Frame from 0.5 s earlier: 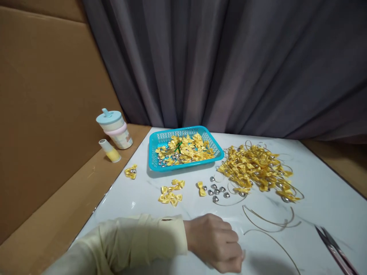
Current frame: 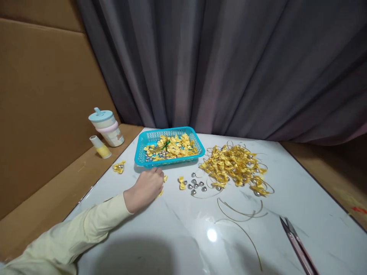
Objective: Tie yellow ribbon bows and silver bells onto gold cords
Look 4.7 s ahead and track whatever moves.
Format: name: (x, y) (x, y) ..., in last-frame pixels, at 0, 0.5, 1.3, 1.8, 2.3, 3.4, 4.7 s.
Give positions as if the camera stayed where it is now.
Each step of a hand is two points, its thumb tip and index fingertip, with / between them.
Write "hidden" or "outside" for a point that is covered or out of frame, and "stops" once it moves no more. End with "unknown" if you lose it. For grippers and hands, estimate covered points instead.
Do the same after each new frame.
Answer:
yellow ribbon bow: (165, 179) (185, 175) (206, 174) (211, 185) (211, 180) (204, 194) (206, 195)
long gold cord: (247, 235) (247, 235) (247, 235) (247, 235) (247, 235) (230, 209) (230, 209)
left hand: (160, 181)/(160, 181) (182, 176)/(182, 179) (191, 162)/(197, 175) (208, 177)/(205, 196) (211, 180)/(208, 197) (205, 192)/(204, 203) (207, 193)/(205, 204)

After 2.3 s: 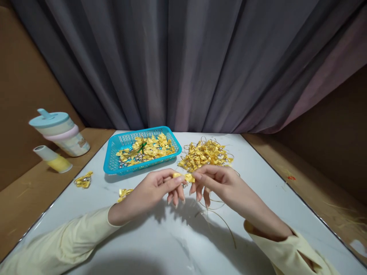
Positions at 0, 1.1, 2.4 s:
yellow ribbon bow: (185, 177) (183, 191) (185, 192)
long gold cord: (223, 221) (207, 199) (208, 199)
left hand: (185, 177)/(184, 194) (184, 188)/(183, 200) (185, 189)/(184, 200)
right hand: (192, 175)/(193, 188) (190, 199)/(193, 213) (191, 199)/(193, 213)

